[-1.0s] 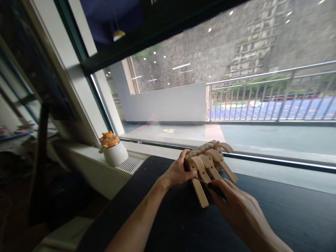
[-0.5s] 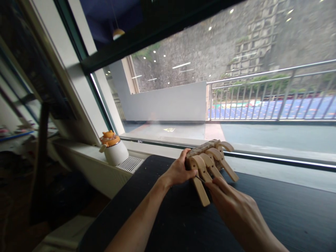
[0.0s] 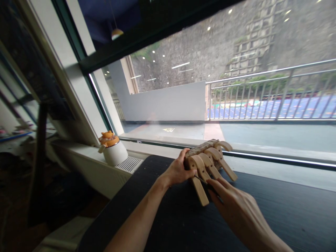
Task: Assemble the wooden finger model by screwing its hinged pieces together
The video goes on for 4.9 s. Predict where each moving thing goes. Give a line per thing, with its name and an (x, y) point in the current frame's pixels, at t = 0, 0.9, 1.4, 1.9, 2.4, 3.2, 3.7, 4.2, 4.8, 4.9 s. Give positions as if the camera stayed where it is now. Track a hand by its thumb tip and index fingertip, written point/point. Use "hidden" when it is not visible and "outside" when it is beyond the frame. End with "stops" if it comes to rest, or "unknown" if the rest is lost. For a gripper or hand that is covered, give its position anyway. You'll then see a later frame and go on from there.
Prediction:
right hand: (214, 189)/(205, 182) (215, 189)/(208, 183) (219, 196)/(207, 198) (213, 188)/(208, 190) (222, 198)/(204, 196) (222, 196)/(204, 186) (217, 195)/(203, 188) (227, 199)/(209, 187) (216, 193)/(208, 188) (219, 194)/(206, 180)

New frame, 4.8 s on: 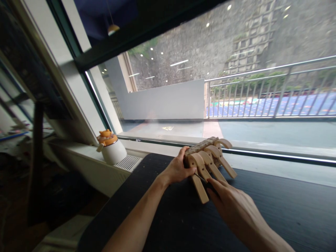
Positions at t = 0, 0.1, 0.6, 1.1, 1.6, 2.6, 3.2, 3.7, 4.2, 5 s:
right hand: (214, 190)/(207, 185) (218, 191)/(205, 177) (223, 193)/(204, 184) (218, 189)/(206, 174) (224, 195)/(211, 191) (216, 189)/(208, 183) (220, 190)/(208, 182) (215, 186)/(211, 183) (220, 192)/(208, 176) (216, 189)/(209, 186)

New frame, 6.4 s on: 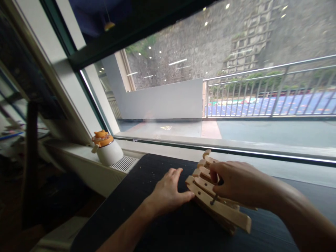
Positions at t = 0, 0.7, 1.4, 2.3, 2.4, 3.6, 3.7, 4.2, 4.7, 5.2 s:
wooden finger model: (213, 194) (217, 196) (213, 184) stops
small black screwdriver: (219, 185) (209, 179) (221, 178) (225, 184) (225, 184) (224, 182) (224, 182) (223, 180) (224, 183) (223, 184)
left hand: (194, 194)/(186, 170) (214, 203)/(214, 198) (220, 211)/(212, 199) (220, 210)/(214, 205) (220, 209)/(213, 204) (224, 197)/(221, 202) (224, 197)/(221, 203) (223, 197)/(220, 203) (224, 197)/(220, 203) (226, 200)/(221, 201)
right hand: (218, 182)/(218, 185) (205, 178)/(200, 175) (215, 174)/(214, 173) (219, 176)/(226, 184) (219, 175)/(227, 182) (228, 176)/(217, 176) (228, 175)/(220, 177) (225, 174)/(213, 170) (221, 174)/(225, 179) (221, 175)/(220, 183)

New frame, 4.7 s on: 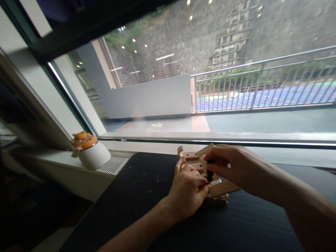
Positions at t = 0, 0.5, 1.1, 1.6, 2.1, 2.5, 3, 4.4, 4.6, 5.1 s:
left hand: (210, 186)/(208, 192) (213, 188)/(208, 190) (210, 186)/(207, 190) (212, 196)/(207, 194) (211, 196)/(205, 196) (211, 196)/(205, 196) (211, 195)/(206, 196) (211, 195)/(206, 196) (210, 194)/(205, 197) (211, 197)/(205, 197)
right hand: (207, 164)/(210, 169) (206, 166)/(206, 173) (207, 164)/(207, 171) (212, 166)/(204, 168) (207, 166)/(199, 164) (208, 165)/(209, 164) (208, 166)/(201, 170) (212, 165)/(197, 163) (210, 169)/(190, 163) (210, 164)/(205, 167)

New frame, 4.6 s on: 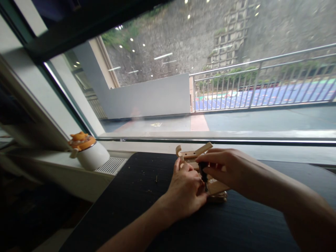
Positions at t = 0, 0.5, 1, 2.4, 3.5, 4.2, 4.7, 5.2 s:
right hand: (207, 167)/(188, 161) (207, 163)/(202, 165) (208, 165)/(197, 167) unknown

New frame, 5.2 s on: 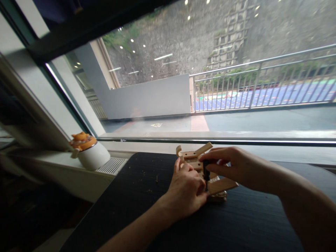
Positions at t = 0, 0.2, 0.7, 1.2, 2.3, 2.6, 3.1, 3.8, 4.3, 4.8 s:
left hand: (209, 194)/(204, 196) (209, 195)/(204, 195) (209, 194)/(204, 195) (208, 195)/(203, 196) (208, 194)/(203, 194) (209, 194)/(203, 195) (209, 194)/(203, 195) (209, 195)/(204, 192) (208, 192)/(210, 186) (208, 191)/(206, 190)
right hand: (208, 167)/(197, 163) (207, 166)/(197, 162) (204, 165)/(202, 163) (209, 167)/(197, 164) (209, 165)/(197, 162) (207, 163)/(198, 162) (211, 165)/(200, 165) (209, 165)/(207, 167) (201, 164)/(201, 166) (215, 168)/(207, 173)

